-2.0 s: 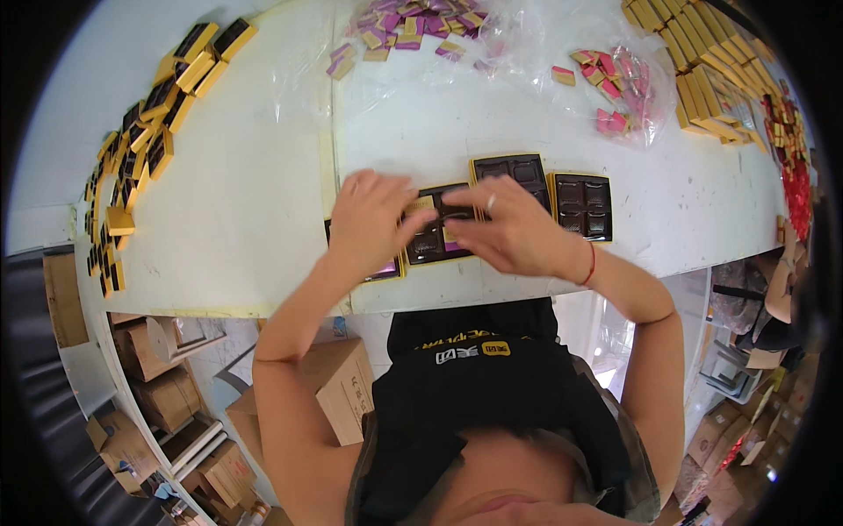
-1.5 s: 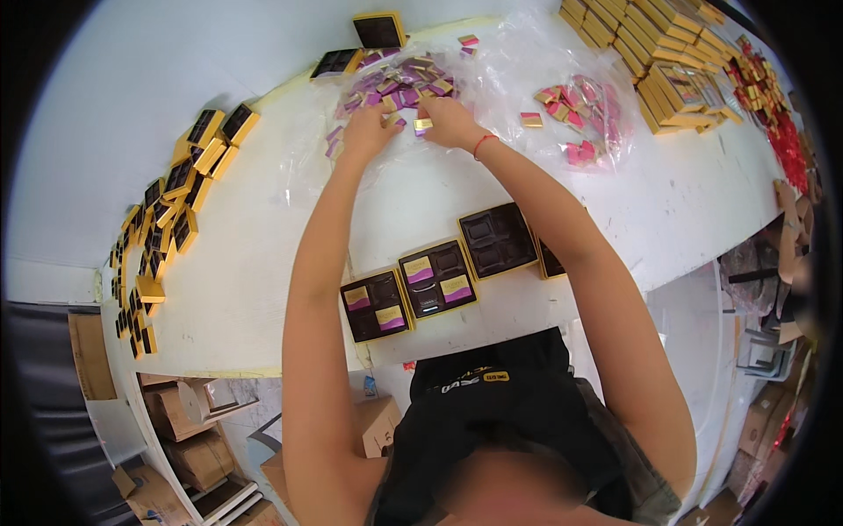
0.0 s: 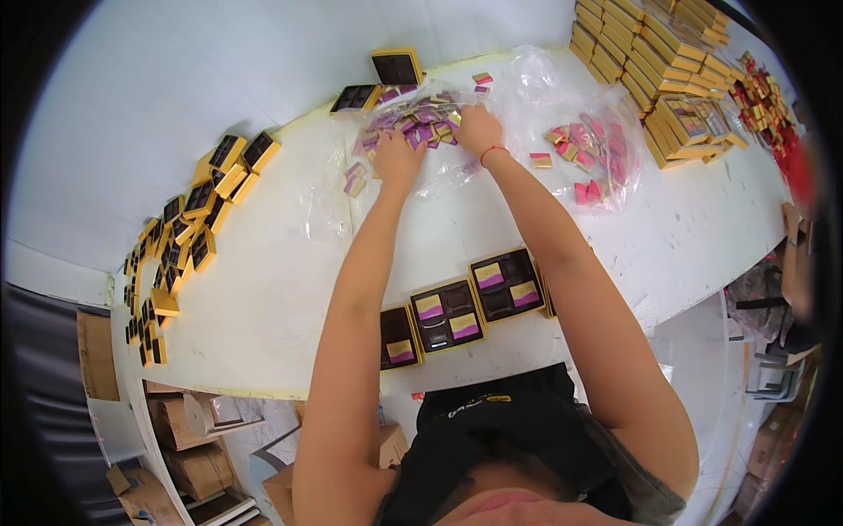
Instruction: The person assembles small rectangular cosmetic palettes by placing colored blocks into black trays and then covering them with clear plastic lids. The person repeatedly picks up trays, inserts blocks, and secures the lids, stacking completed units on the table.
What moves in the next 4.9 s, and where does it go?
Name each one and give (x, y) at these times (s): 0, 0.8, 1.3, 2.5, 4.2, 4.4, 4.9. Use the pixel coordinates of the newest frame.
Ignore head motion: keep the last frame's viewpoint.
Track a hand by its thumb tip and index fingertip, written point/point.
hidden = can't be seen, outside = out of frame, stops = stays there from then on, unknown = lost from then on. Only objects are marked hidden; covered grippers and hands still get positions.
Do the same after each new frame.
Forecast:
pink and gold block: hidden hidden hidden (563, 277) hidden (565, 303) (565, 303)
pink and gold block: hidden hidden hidden (585, 248) (585, 271) stops
left hand: (420, 146)/(400, 140) (556, 282)/(567, 256) (545, 302)/(557, 276) (551, 299)/(556, 276) (561, 298)/(566, 286) (587, 217)/(584, 210) (593, 206)/(586, 192)
right hand: (456, 121)/(463, 122) (591, 292)/(582, 278) (592, 306)/(591, 296) (593, 250)/(589, 237) (588, 255)/(583, 236) (598, 207)/(596, 186) (616, 198)/(615, 190)

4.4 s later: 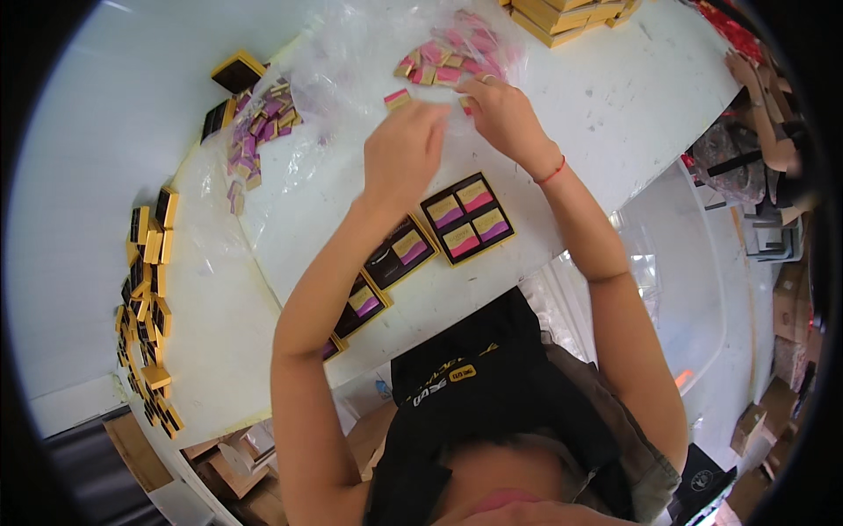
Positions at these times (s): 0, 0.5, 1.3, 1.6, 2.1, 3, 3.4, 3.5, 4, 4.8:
pink and gold block: hidden (467, 105) (380, 262) stops
pink and gold block: hidden (489, 91) (390, 206) (389, 219) hidden hidden (399, 218) stops
pink and gold block: hidden hidden hidden hidden hidden (327, 295) (338, 312) (340, 313) (350, 319) (350, 319)
pink and gold block: hidden hidden hidden hidden hidden (362, 229) (336, 282) (335, 285) (344, 284) (344, 284)
left hand: (450, 136)/(445, 129) (474, 117)/(459, 105) (383, 266)/(381, 243) (397, 282)/(389, 255) (399, 195)/(399, 185) (325, 289)/(314, 282) (341, 318)/(332, 317) (344, 318)/(333, 316) (370, 339)/(346, 309) (332, 354)/(327, 345)
right hand: (471, 117)/(459, 96) (497, 98)/(493, 90) (406, 193)/(394, 180) (402, 210)/(388, 203) (419, 192)/(415, 193) (389, 215)/(386, 204) (358, 267)/(342, 266) (358, 267)/(345, 269) (379, 265)/(369, 269) (441, 75)/(445, 60)

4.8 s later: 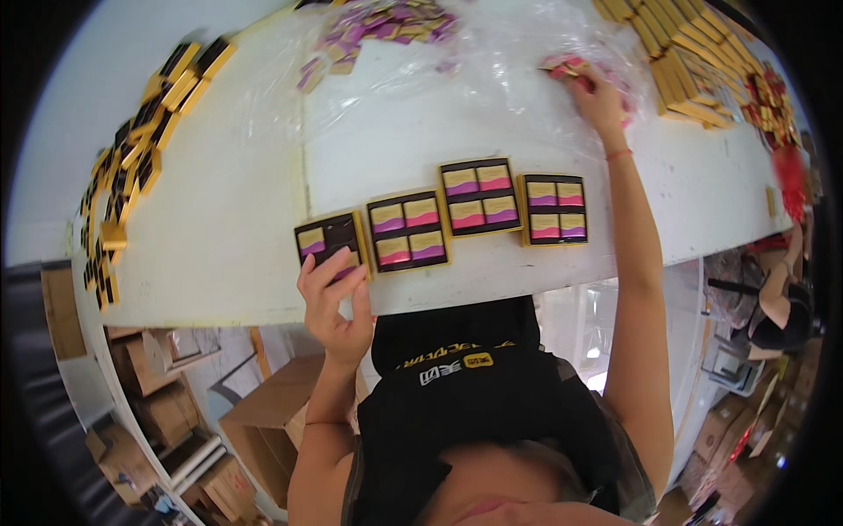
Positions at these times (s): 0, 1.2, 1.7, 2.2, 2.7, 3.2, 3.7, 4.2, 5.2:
pink and gold block: hidden (329, 287) (308, 277) (284, 272) (323, 263) (329, 271) hidden hidden hidden
pink and gold block: (569, 71) (369, 239) (370, 250) (350, 248) (338, 234) stops
left hand: (360, 281)/(362, 270) (327, 297)/(322, 292) (308, 285)/(291, 269) (280, 272)/(276, 255) (314, 269)/(307, 263) (334, 277)/(315, 251) (339, 286)/(321, 251) (310, 261)/(273, 235) (348, 264)/(308, 231)
right hand: (569, 80)/(577, 70) (382, 237)/(360, 216) (391, 248)/(363, 245) (384, 253)/(364, 251) (351, 226)/(343, 219) (356, 236)/(356, 226) (400, 315)/(388, 258) (590, 337)/(583, 342) (593, 345)/(590, 345)

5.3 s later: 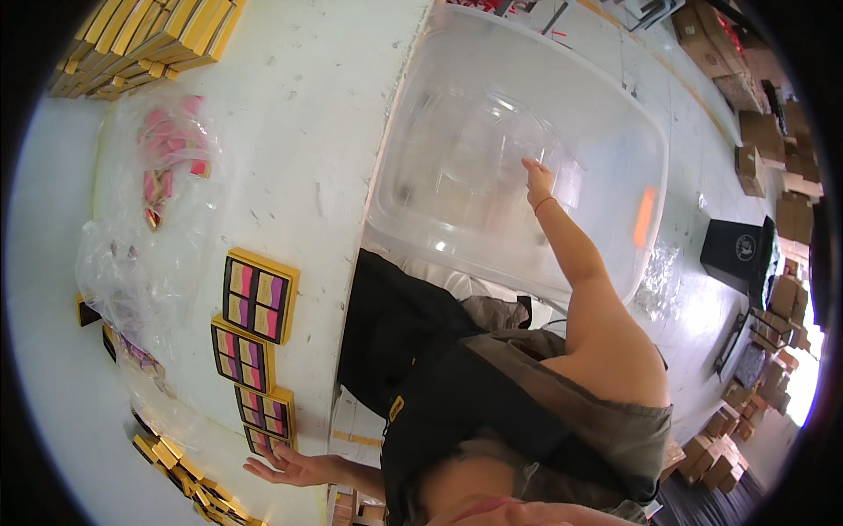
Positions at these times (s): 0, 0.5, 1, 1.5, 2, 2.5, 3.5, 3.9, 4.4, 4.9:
black and gold tray: (258, 297) (258, 297) (258, 297) (258, 297) (258, 297) (259, 296) (235, 304) stops
clear plastic lid: hidden (515, 129) (502, 161) (272, 419) (240, 335) (243, 327) (211, 341) stops
clear plastic lid: hidden hidden (501, 165) (319, 404) (323, 411) (321, 411) (283, 420) (259, 377) (244, 349) (253, 337)
clear plastic lid: hidden hidden (500, 165) (309, 410) (307, 422) (307, 422) (285, 416) (288, 438) (287, 451) (281, 444)
clear plastic lid: hidden hidden (501, 165) (303, 405) (292, 424) (295, 426) (278, 416) (280, 433) (283, 456) (277, 448)
left hand: (272, 449)/(244, 460) (277, 452)/(249, 463) (325, 412)/(295, 389) (326, 422)/(301, 397) (307, 447)/(288, 426) (308, 450)/(291, 431) (291, 442)/(280, 419) (291, 456)/(280, 437) (299, 474)/(287, 460) (295, 468)/(281, 450)
right hand: (526, 159)/(527, 161) (516, 125)/(530, 131) (520, 164)/(522, 149) (328, 395)/(295, 338) (318, 315)/(239, 295) (308, 287)/(224, 303) (344, 438)/(217, 437) (298, 367)/(225, 383) (276, 338)/(226, 362) (293, 332)/(233, 349)

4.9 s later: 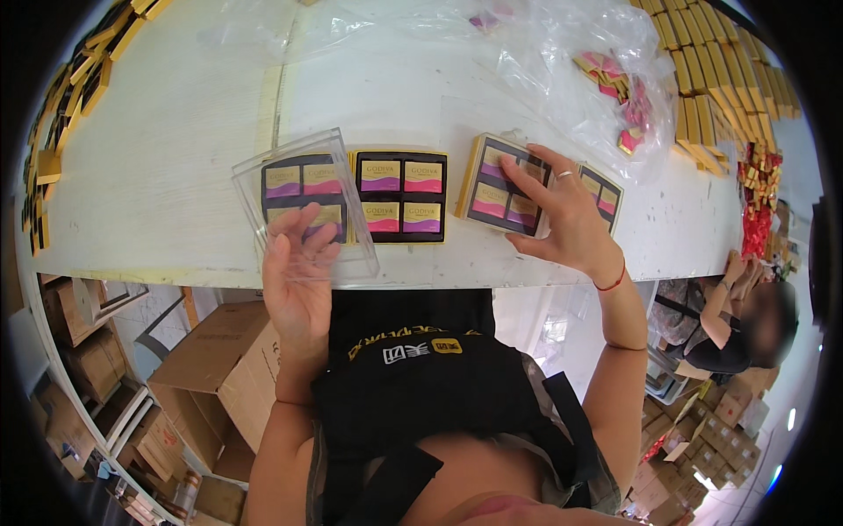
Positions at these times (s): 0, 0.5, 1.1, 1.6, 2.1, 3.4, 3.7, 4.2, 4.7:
black and gold tray: (304, 197) (304, 197) (304, 197) (304, 197) (304, 197) (304, 197) (320, 194) (320, 189) (346, 182)
black and gold tray: (400, 196) (400, 196) (400, 196) (398, 194) (420, 196) (436, 204) (427, 201) (428, 201) (478, 163)
black and gold tray: (507, 185) (608, 192) (605, 201) stops
clear plastic lid: (508, 184) (611, 192) (608, 202) stops
clear plastic lid: (314, 210) (345, 217) (465, 310) (398, 193) (418, 196) (435, 202) (427, 200) (429, 200) (478, 163)
clear plastic lid: (299, 203) (334, 210) (435, 295) (228, 245) (216, 234) (306, 198) (314, 193) (319, 188) (346, 183)
left hand: (273, 243)/(290, 206) (304, 244)/(321, 208) (394, 280)/(422, 241) (204, 283)/(212, 242) (175, 280)/(186, 223) (312, 249)/(287, 155) (325, 244)/(326, 156) (311, 239)/(333, 151) (321, 221)/(313, 127)
right hand: (520, 235)/(506, 162) (589, 247)/(611, 177) (460, 355)/(536, 181) (408, 240)/(375, 161) (431, 237)/(400, 170) (455, 248)/(467, 159) (433, 243)/(426, 175) (438, 240)/(430, 176) (447, 234)/(475, 149)

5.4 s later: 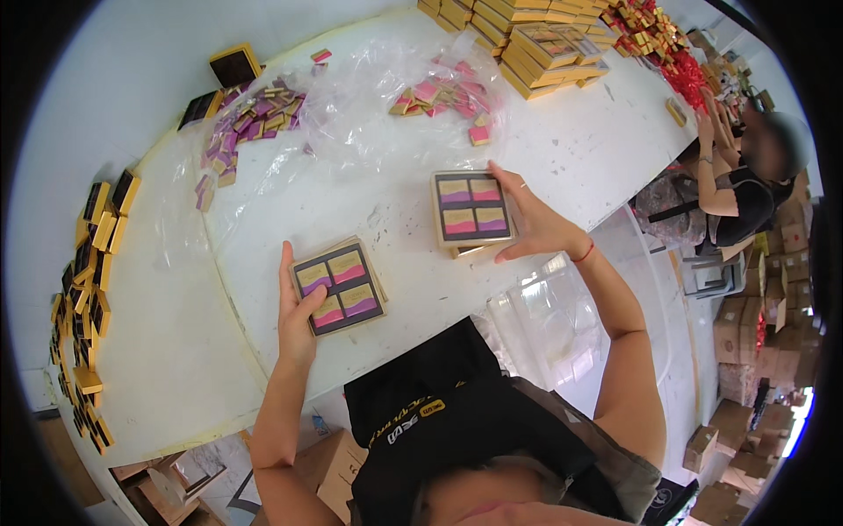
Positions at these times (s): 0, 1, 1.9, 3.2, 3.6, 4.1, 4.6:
black and gold tray: (337, 285) (425, 264) hidden hidden hidden hidden hidden
clear plastic lid: (337, 285) (425, 264) hidden hidden hidden hidden hidden
black and gold tray: hidden hidden hidden (225, 293) (225, 293) (225, 293) (260, 298)
bunch of black and gold trays: hidden hidden hidden (96, 260) (107, 235) (133, 274) (187, 345)
left hand: (320, 288)/(286, 245) (389, 262)/(406, 247) (483, 60)/(478, 51) (127, 246)/(108, 246) (134, 220)/(109, 226) (174, 289)/(142, 283) (250, 376)/(200, 362)
right hand: (498, 264)/(491, 167) (475, 297)/(459, 225) (605, 45)/(601, 35) (443, 275)/(440, 249) (443, 282)/(440, 254) (409, 279)/(399, 257) (303, 336)/(243, 301)

